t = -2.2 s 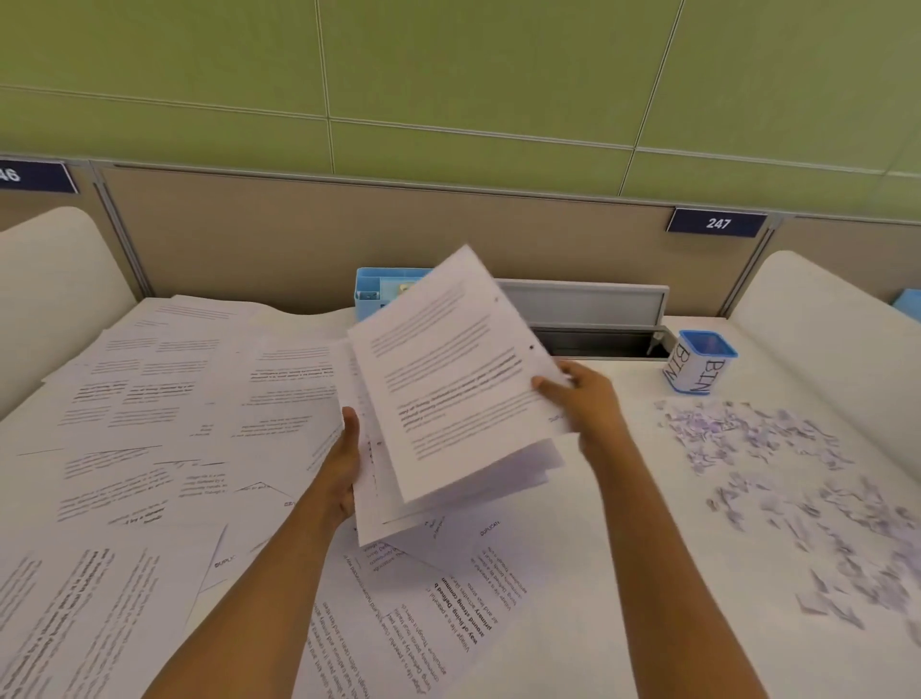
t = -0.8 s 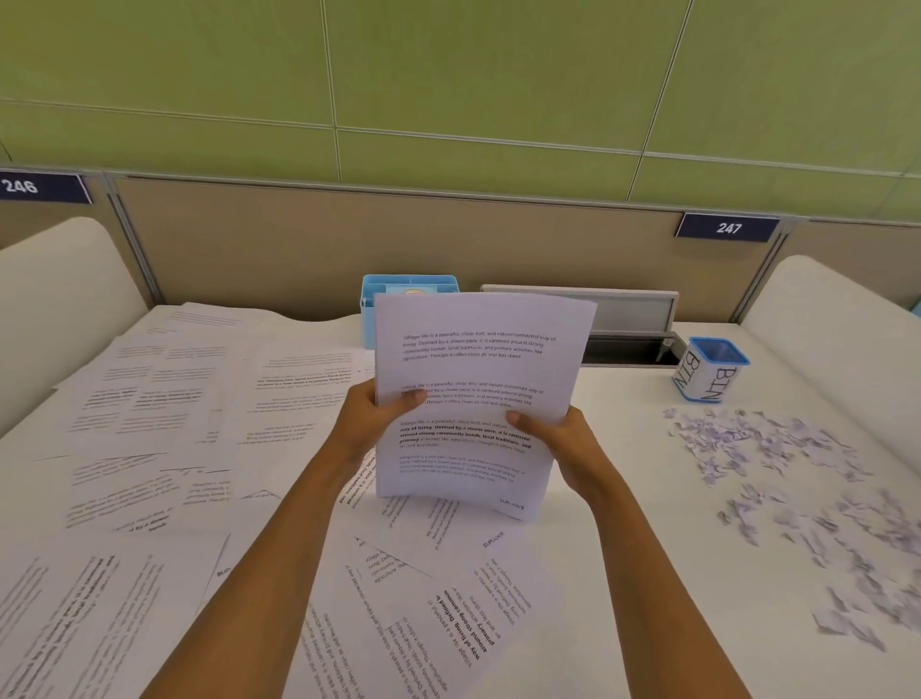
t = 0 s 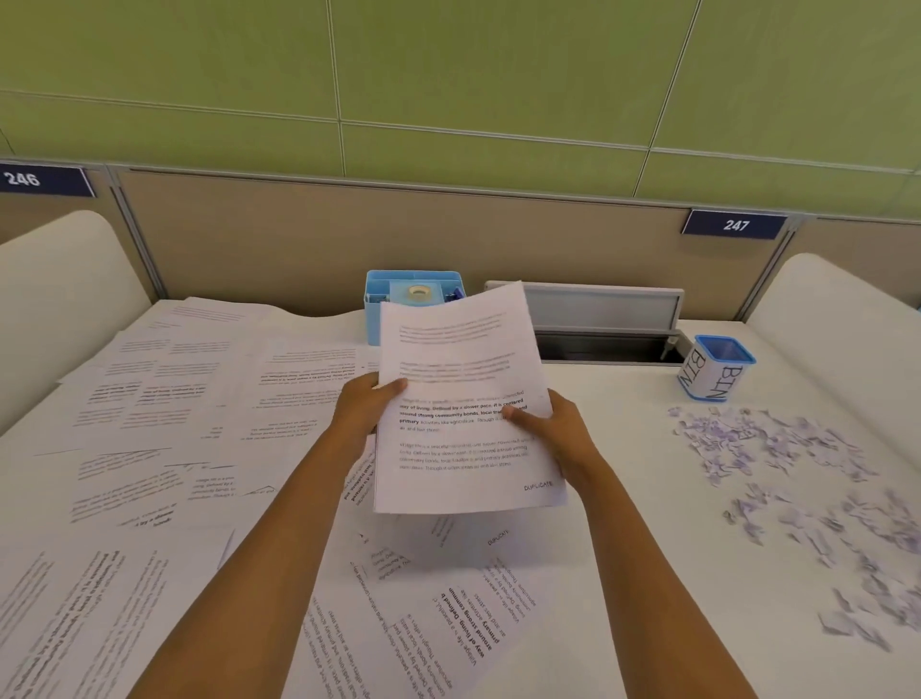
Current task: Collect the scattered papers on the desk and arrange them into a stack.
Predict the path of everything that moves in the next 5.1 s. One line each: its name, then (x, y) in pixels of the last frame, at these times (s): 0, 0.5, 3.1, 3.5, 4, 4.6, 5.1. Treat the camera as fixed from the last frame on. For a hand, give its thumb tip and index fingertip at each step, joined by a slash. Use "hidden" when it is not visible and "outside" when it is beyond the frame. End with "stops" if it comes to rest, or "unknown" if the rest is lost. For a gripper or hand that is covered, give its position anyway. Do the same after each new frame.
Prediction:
stack of printed papers: (463, 406) (526, 366) (548, 444) (546, 434) (525, 448) (444, 437) (456, 357)
printed paper sheet: (420, 526) (397, 479) (354, 334) (467, 405) (493, 411) hidden hidden
left hand: (396, 384)/(394, 378) (367, 476)/(289, 457) (311, 400)/(307, 398) (493, 468)/(481, 454) (409, 357)/(405, 388) (397, 401)/(389, 388) (283, 431)/(215, 438)
right hand: (509, 405)/(514, 393) (558, 381)/(568, 372) (578, 460)/(589, 451) (523, 449)/(527, 436) (540, 434)/(537, 425) (490, 420)/(489, 409) (491, 364)/(501, 355)

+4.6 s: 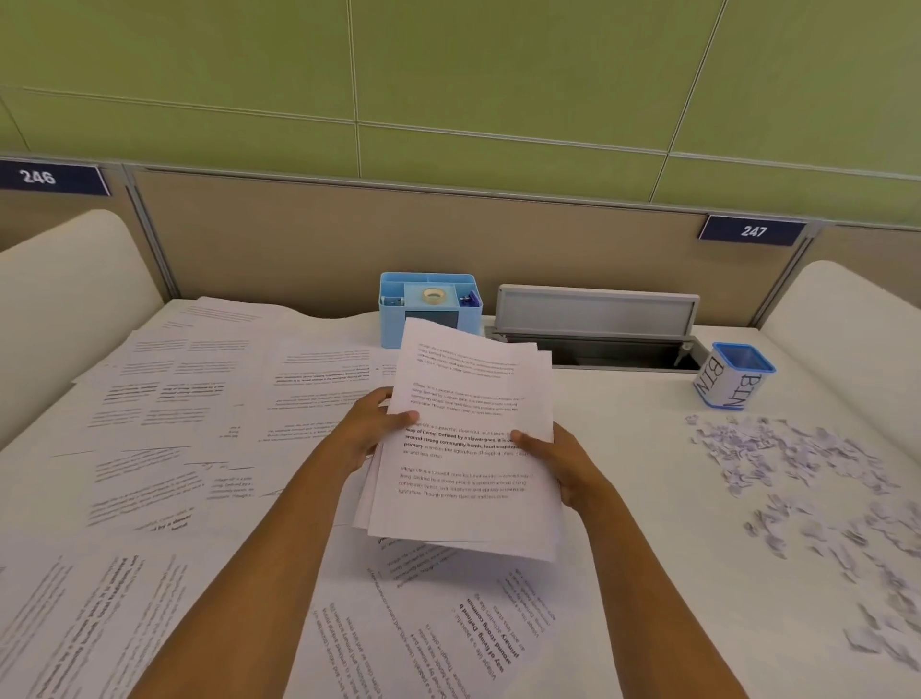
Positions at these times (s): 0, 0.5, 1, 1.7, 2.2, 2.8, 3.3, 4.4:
stack of printed papers: (463, 444) (474, 363) (458, 366) (486, 387) (488, 413) (426, 437) (417, 462) (426, 385)
pair of printed sheets: (314, 392) (314, 392) (293, 379) (272, 343) (301, 359) (393, 429) hidden hidden
left hand: (417, 407)/(408, 394) (299, 435)/(231, 442) (295, 435)/(243, 418) (245, 327)/(248, 317) (331, 258)/(356, 275) (403, 349)/(395, 298) (375, 430)/(371, 427) (382, 364)/(373, 342)
right hand: (511, 428)/(509, 417) (511, 371)/(521, 362) (495, 374)/(506, 365) (520, 391)/(530, 381) (499, 418)/(502, 406) (459, 426)/(458, 418) (484, 420)/(461, 437) (470, 393)/(475, 370)

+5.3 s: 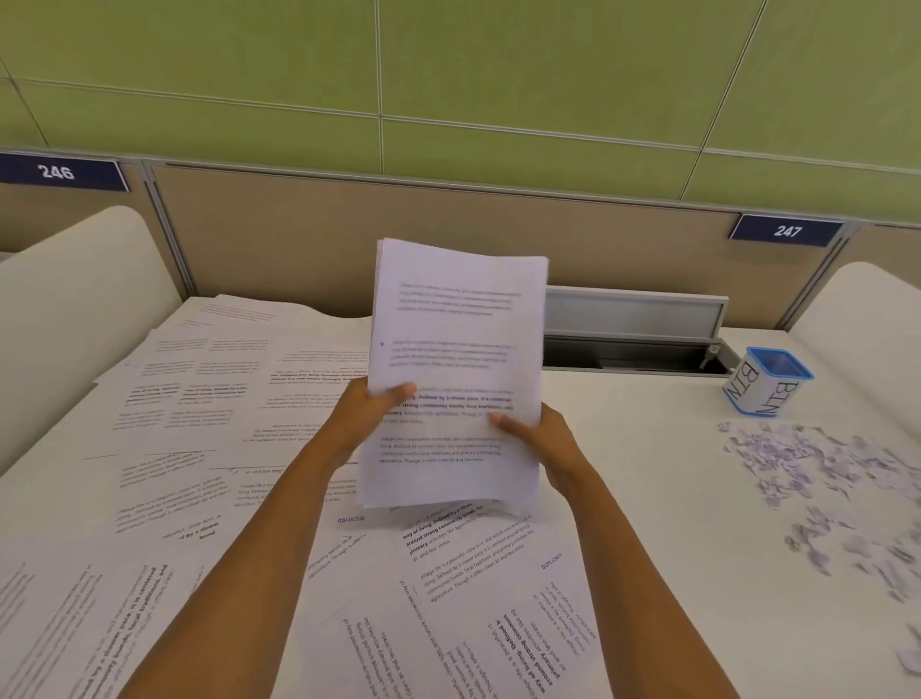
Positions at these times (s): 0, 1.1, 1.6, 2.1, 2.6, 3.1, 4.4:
stack of printed papers: (453, 378) (363, 354) (360, 366) (360, 367) (356, 388) (399, 461) (429, 375)
pair of printed sheets: (463, 432) (463, 432) (463, 432) (468, 431) (481, 403) (521, 293) hidden
left hand: (416, 384)/(412, 376) (349, 371)/(346, 365) (347, 378)/(340, 371) (349, 376)/(342, 372) (343, 393)/(336, 385) (357, 435)/(357, 439) (389, 380)/(380, 358)
right hand: (494, 411)/(498, 406) (494, 471)/(526, 459) (497, 450)/(542, 432) (492, 430)/(538, 414) (525, 403)/(538, 395) (592, 312)/(591, 303) (466, 393)/(472, 377)

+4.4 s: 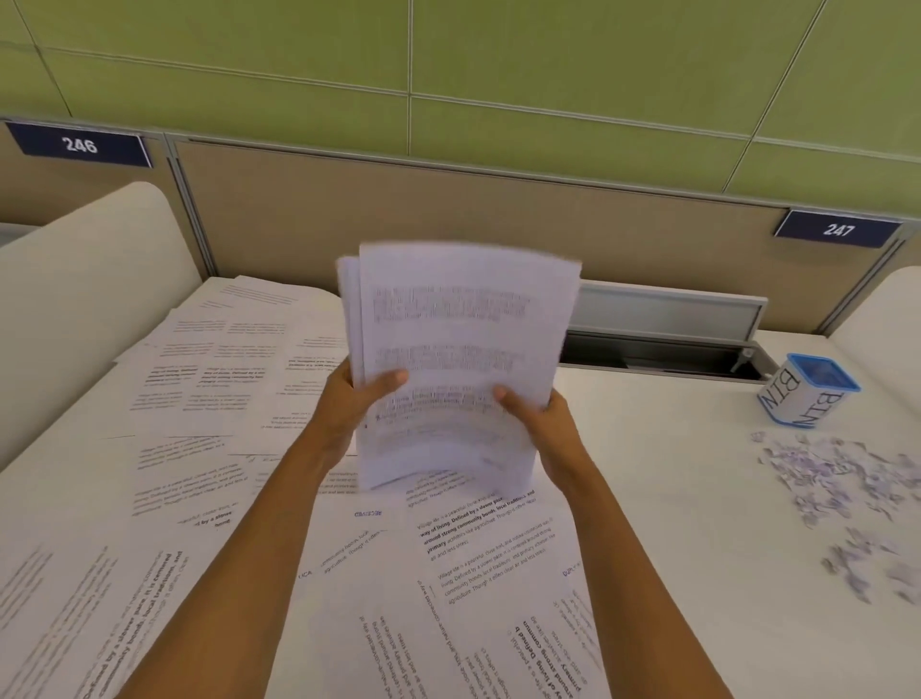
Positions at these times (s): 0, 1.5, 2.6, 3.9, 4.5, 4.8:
stack of printed papers: (453, 372) (488, 412) (464, 419) (470, 427) (496, 382) (499, 373)
printed paper sheet: (94, 613) (79, 589) (233, 506) (470, 408) hidden hidden
left hand: (413, 376)/(402, 351) (257, 529)/(205, 526) (169, 522)/(140, 520) (408, 397)/(394, 367) (454, 396)/(448, 376) (451, 416)/(446, 399)
right hand: (492, 392)/(498, 375) (533, 457)/(540, 435) (503, 456)/(512, 439) (562, 404)/(525, 414) (534, 410)/(535, 395) (521, 426)/(526, 411)

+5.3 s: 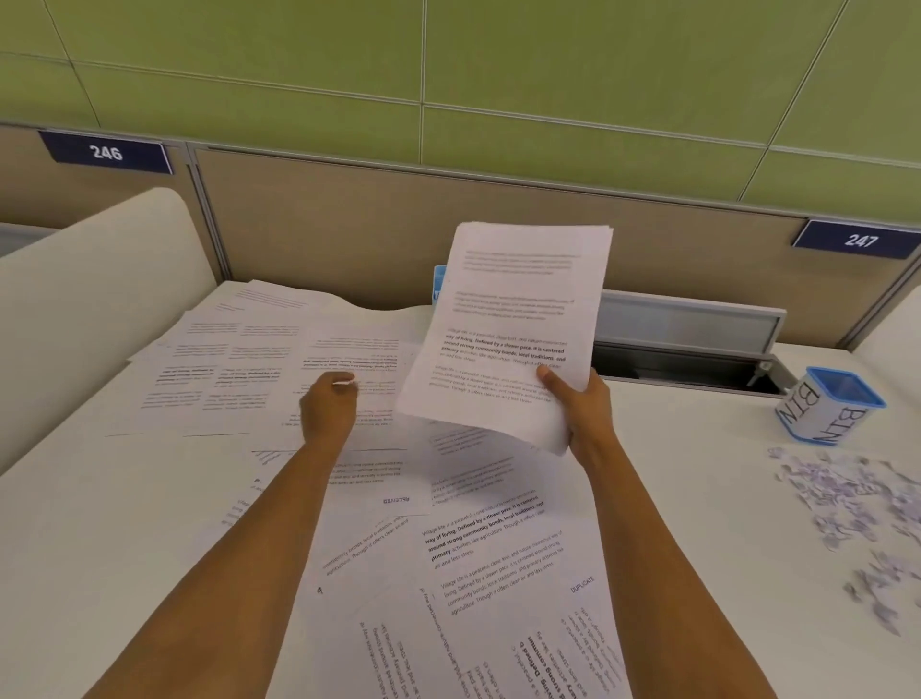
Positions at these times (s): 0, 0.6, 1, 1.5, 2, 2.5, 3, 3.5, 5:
stack of printed papers: (511, 331) (518, 319) (546, 343) (534, 440) (453, 419) (470, 391) (472, 337) (475, 362) (470, 329)
printed paper sheet: (353, 382) (347, 380) (353, 339) (438, 397) (446, 401) (469, 380) hidden hidden hidden
left hand: (349, 385)/(339, 380) (318, 424)/(273, 399) (330, 302)/(324, 306) (482, 277)/(471, 270) (441, 277)/(427, 224) (411, 377)/(403, 361) (423, 355)/(416, 333) (440, 382)/(435, 362) (272, 386)/(206, 391)
right hand: (538, 370)/(551, 357) (542, 355)/(556, 343) (571, 376)/(581, 365) (497, 425)/(501, 409) (505, 421)/(498, 419) (535, 396)/(518, 402) (526, 380)/(529, 361) (501, 410)/(508, 393) (497, 333)/(509, 325)

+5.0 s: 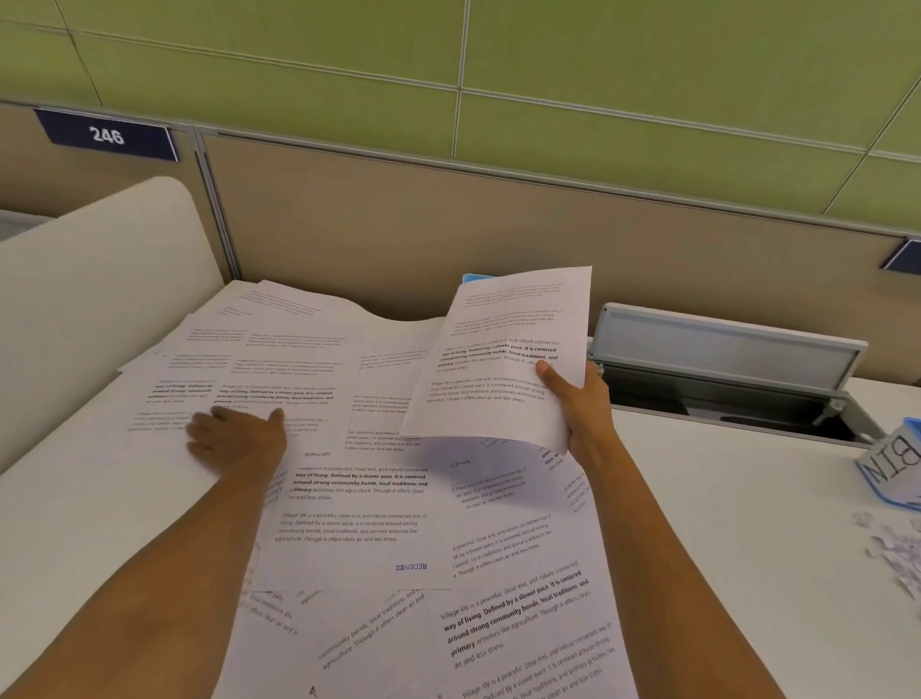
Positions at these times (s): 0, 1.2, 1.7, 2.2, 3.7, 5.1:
stack of printed papers: (507, 357) (498, 369) (494, 368) (509, 374) (608, 403) (593, 483)
printed paper sheet: (180, 389) (180, 389) (196, 378) (269, 354) (395, 455) (325, 429)
left hand: (276, 409)/(202, 413) (224, 414)/(126, 425) (216, 413)/(149, 404) (232, 416)/(231, 411) (343, 431)/(316, 430) (243, 432)/(240, 421)
right hand: (539, 365)/(552, 354) (532, 363)/(546, 352) (526, 365)/(541, 354) (542, 366)/(557, 354) (666, 367)/(682, 352) (639, 487)/(645, 475)

